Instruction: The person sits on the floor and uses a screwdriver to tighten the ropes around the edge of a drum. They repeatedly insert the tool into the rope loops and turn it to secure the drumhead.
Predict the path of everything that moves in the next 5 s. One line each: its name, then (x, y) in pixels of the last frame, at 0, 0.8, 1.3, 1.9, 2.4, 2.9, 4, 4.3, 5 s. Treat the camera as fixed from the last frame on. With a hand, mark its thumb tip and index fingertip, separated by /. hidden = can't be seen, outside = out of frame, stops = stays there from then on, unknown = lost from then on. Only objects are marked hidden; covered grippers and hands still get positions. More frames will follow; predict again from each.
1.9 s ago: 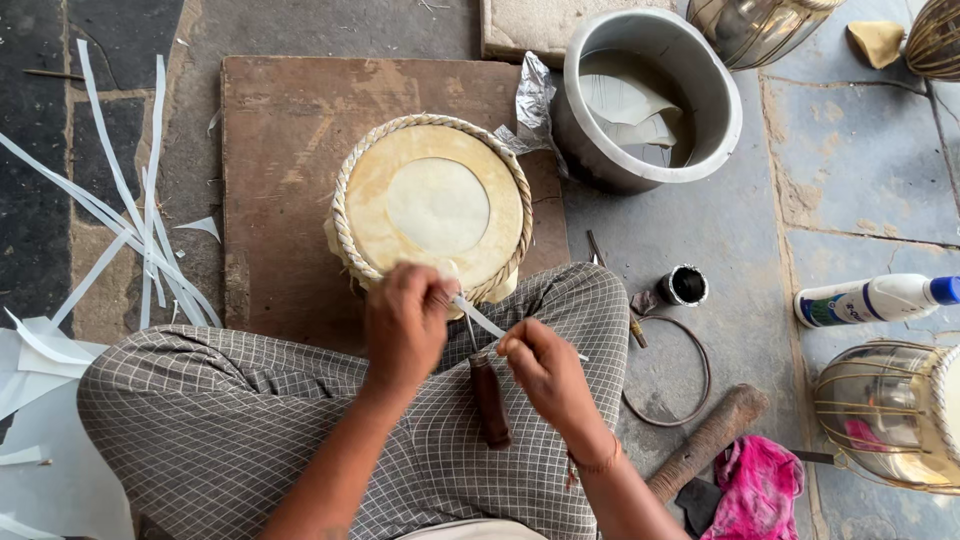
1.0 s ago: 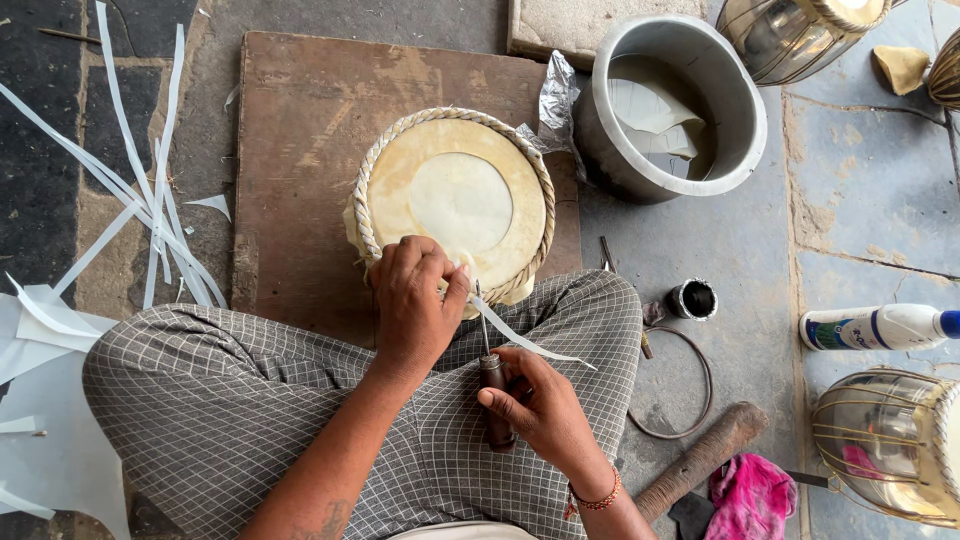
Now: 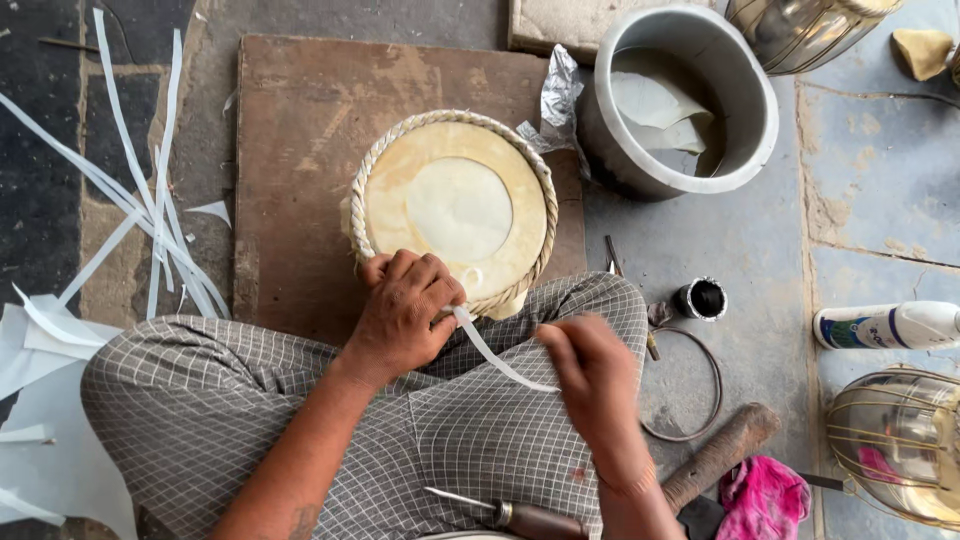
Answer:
drum with braided rim: (453, 210) (454, 211) (442, 201) (435, 200) (433, 189) (439, 190) (442, 227) (438, 220) (437, 220)
wooden-handled screwdriver: (522, 516) (522, 516) (509, 510) (532, 282) (519, 255) (505, 239) (484, 336) (484, 336) (481, 327)
white lacing strip: (498, 361) (481, 353) (497, 326) (473, 64) (562, 132) (496, 96) (529, 242) (447, 203) (449, 196)
left hand: (460, 315)/(459, 303) (454, 316)/(452, 290) (464, 280)/(454, 260) (454, 148)/(437, 150) (489, 175)/(455, 148) (489, 163)/(459, 156) (471, 223)/(455, 217) (473, 241)/(469, 219) (464, 229)/(452, 228)
right hand: (535, 338)/(540, 342) (507, 316)/(499, 335) (530, 508)/(514, 477) (531, 314)/(541, 260) (516, 277)/(518, 223) (502, 257)/(504, 219) (560, 283)/(543, 282) (477, 239)/(478, 227) (464, 353)/(496, 332)

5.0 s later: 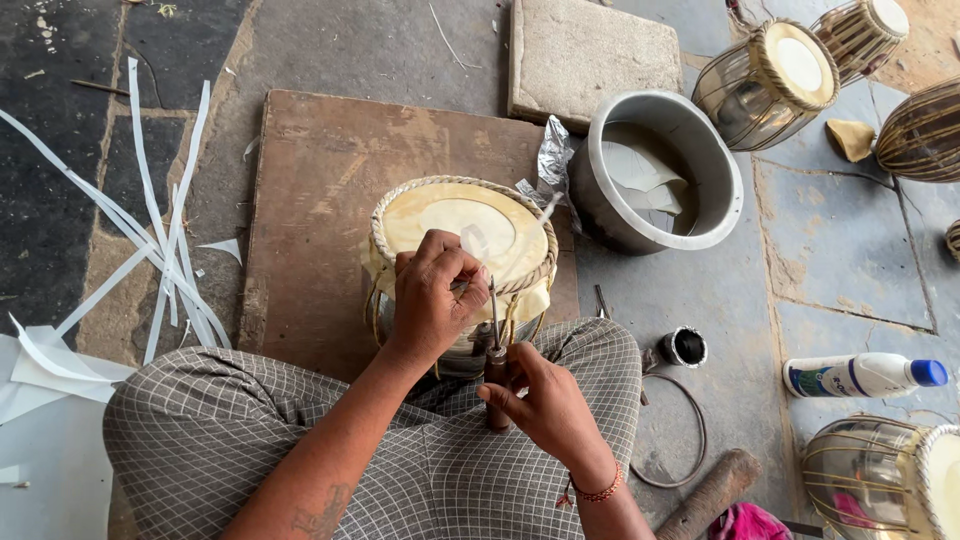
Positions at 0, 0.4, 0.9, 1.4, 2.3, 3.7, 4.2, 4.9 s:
drum with braided rim: (462, 267) (465, 265) (470, 269) (474, 264) (481, 256) (464, 245) (461, 235) (469, 267)
wooden-handled screwdriver: (497, 369) (506, 394) outside hidden hidden (533, 340) (495, 319) (487, 374)
white lacing strip: (474, 246) (508, 247) (504, 256) (511, 363) (504, 374) (515, 176) (468, 158) (507, 333)
left hand: (487, 276)/(475, 275) (497, 287)/(488, 280) (491, 296)/(506, 276) (491, 301)/(491, 276) (509, 305)/(505, 272) (509, 265)/(482, 232) (496, 231)/(472, 218) (495, 292)/(493, 286)
right hand: (478, 395)/(507, 375) (486, 389)/(475, 363) (511, 392)/(523, 393) (527, 406)/(540, 404) (504, 463)/(526, 454) (549, 353)/(534, 319) (507, 321)/(495, 294) (529, 355)/(519, 335)

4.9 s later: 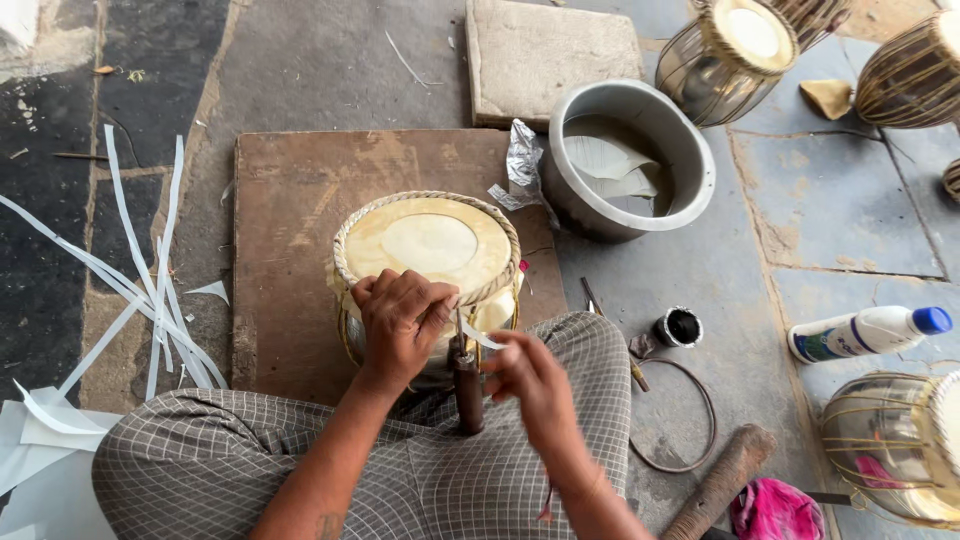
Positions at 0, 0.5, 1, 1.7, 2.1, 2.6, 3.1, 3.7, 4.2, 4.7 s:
drum with braided rim: (427, 276) (430, 276) (427, 273) (427, 276) (425, 277) (431, 274) (440, 269) (440, 268) (446, 263) (441, 275)
wooden-handled screwdriver: (466, 381) (466, 381) (466, 381) (466, 381) (466, 381) (483, 388) (479, 524) hidden hidden hidden
white lacing strip: (480, 336) (466, 328) (439, 282) (422, 273) (429, 276) (509, 349) (496, 336) (477, 329) (491, 387) (450, 438)
left hand: (457, 297)/(454, 292) (458, 296)/(455, 290) (467, 298)/(457, 284) (451, 288)/(432, 291) (458, 292)/(439, 294) (470, 301)/(461, 279) (468, 313)/(471, 308) (472, 313)/(467, 292) (479, 316)/(480, 312) (463, 363)/(457, 362)
right hand: (503, 355)/(494, 336) (493, 357)/(481, 345) (473, 306)/(448, 277) (477, 293)/(474, 271) (480, 301)/(478, 288) (469, 392)/(461, 348) (480, 537)/(476, 508) (483, 355)/(500, 356) (504, 393)/(503, 397) outside/(526, 519)

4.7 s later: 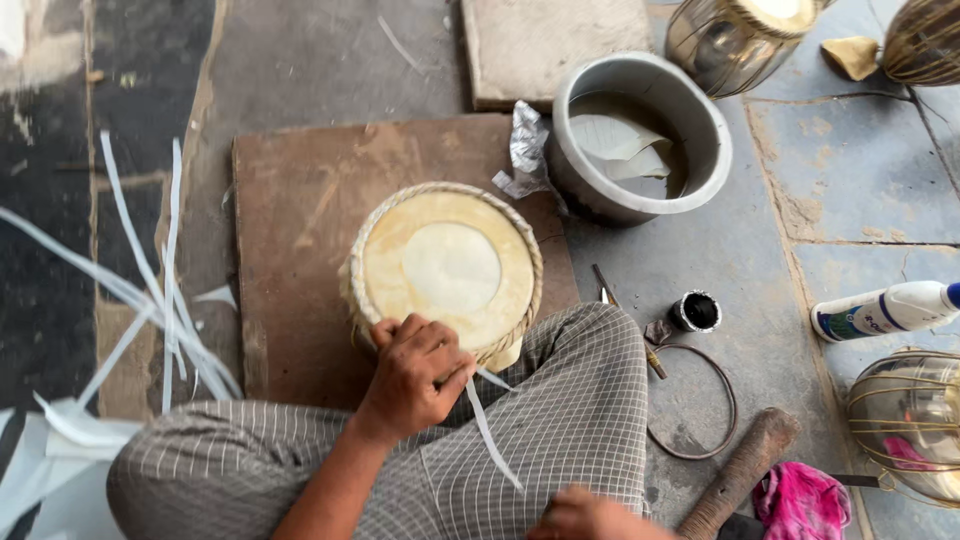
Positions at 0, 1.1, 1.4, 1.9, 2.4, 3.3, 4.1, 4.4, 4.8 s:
drum with braided rim: (446, 276) (425, 276) (427, 276) (432, 284) stops
wooden-handled screwdriver: hidden (442, 263) (436, 280) (432, 288) (432, 288) (432, 288) (408, 276) (408, 278) (420, 283)
white lacing strip: (487, 432) (487, 432) (487, 432) (487, 432) (437, 426) (420, 415) stops
left hand: (472, 368)/(465, 367) (432, 336)/(440, 308) (419, 336)/(421, 313) (395, 333)/(391, 323) (429, 398)/(436, 413) (424, 401)/(427, 393) (411, 386)/(413, 382) stops
right hand: (553, 539)/(543, 516) (454, 252)/(473, 208) (416, 256)/(424, 233) (466, 315)/(479, 300) (460, 455)/(461, 455) (459, 359)/(474, 366) (385, 245)/(389, 221) (383, 246)/(388, 219) (395, 244)/(398, 221)

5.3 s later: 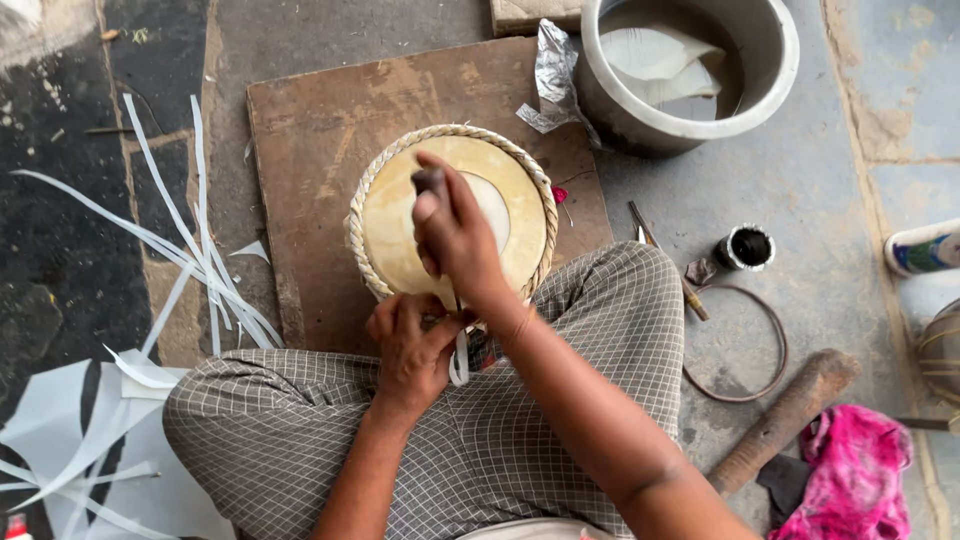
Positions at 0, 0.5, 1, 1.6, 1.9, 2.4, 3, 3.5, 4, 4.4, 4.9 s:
wooden-handled screwdriver: (437, 228) (482, 359) (530, 496) (530, 496) (530, 496) (497, 504) (550, 326) (496, 199) (441, 218) (464, 231) (464, 231)
white lacing strip: (461, 360) (466, 341) (469, 338) (525, 325) (518, 356) (486, 243) (486, 243) (486, 243) (483, 273) (480, 295) (476, 321)
left hand: (456, 326)/(471, 309) (466, 317)/(454, 287) (464, 317)/(455, 299) (474, 317)/(457, 303) (475, 319)/(459, 306) (476, 320)/(459, 302) (473, 284)/(464, 274) (475, 277)/(469, 266) (450, 277)/(445, 261) (422, 294)/(418, 285) (472, 319)/(476, 331)
right hand: (420, 201)/(423, 157) (505, 348)/(491, 376) (474, 307)/(475, 300) (467, 323)/(459, 287) (475, 289)/(473, 283) (519, 478)/(496, 463) (546, 365)/(536, 296) (529, 183)/(538, 145) (417, 209)/(433, 190) (499, 242)/(513, 233) (476, 370)/(479, 358)

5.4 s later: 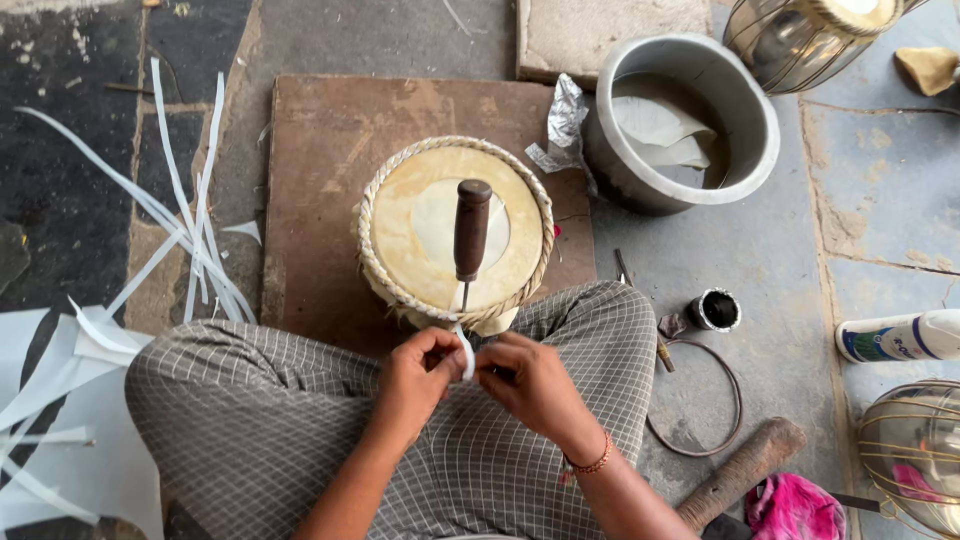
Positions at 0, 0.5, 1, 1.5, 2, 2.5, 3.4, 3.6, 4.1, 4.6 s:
wooden-handled screwdriver: (470, 240) (470, 240) (470, 240) (449, 236) (455, 239) (464, 239) (516, 274) (467, 512) (488, 517) (488, 517)
white lacing strip: (466, 354) (453, 356) (447, 352) (442, 354) (448, 353) (451, 349) (477, 252) (477, 252) (477, 252) (466, 252)
left hand: (464, 350)/(466, 352) (459, 356)/(466, 349) (444, 347)/(450, 345) (436, 345)/(438, 346) (453, 348)/(453, 346) (449, 341)/(445, 341) (457, 324)/(455, 300) (459, 330)/(451, 304) (454, 332)/(450, 304) (465, 333)/(455, 310)
right hand: (478, 376)/(476, 367) (485, 359)/(483, 351) (481, 278)/(506, 237) (427, 186)/(429, 178) (431, 186)/(432, 176) (450, 193)/(447, 180) (522, 318)/(516, 305) (461, 521)/(438, 498) (490, 292)/(488, 291) (461, 308)/(470, 304)

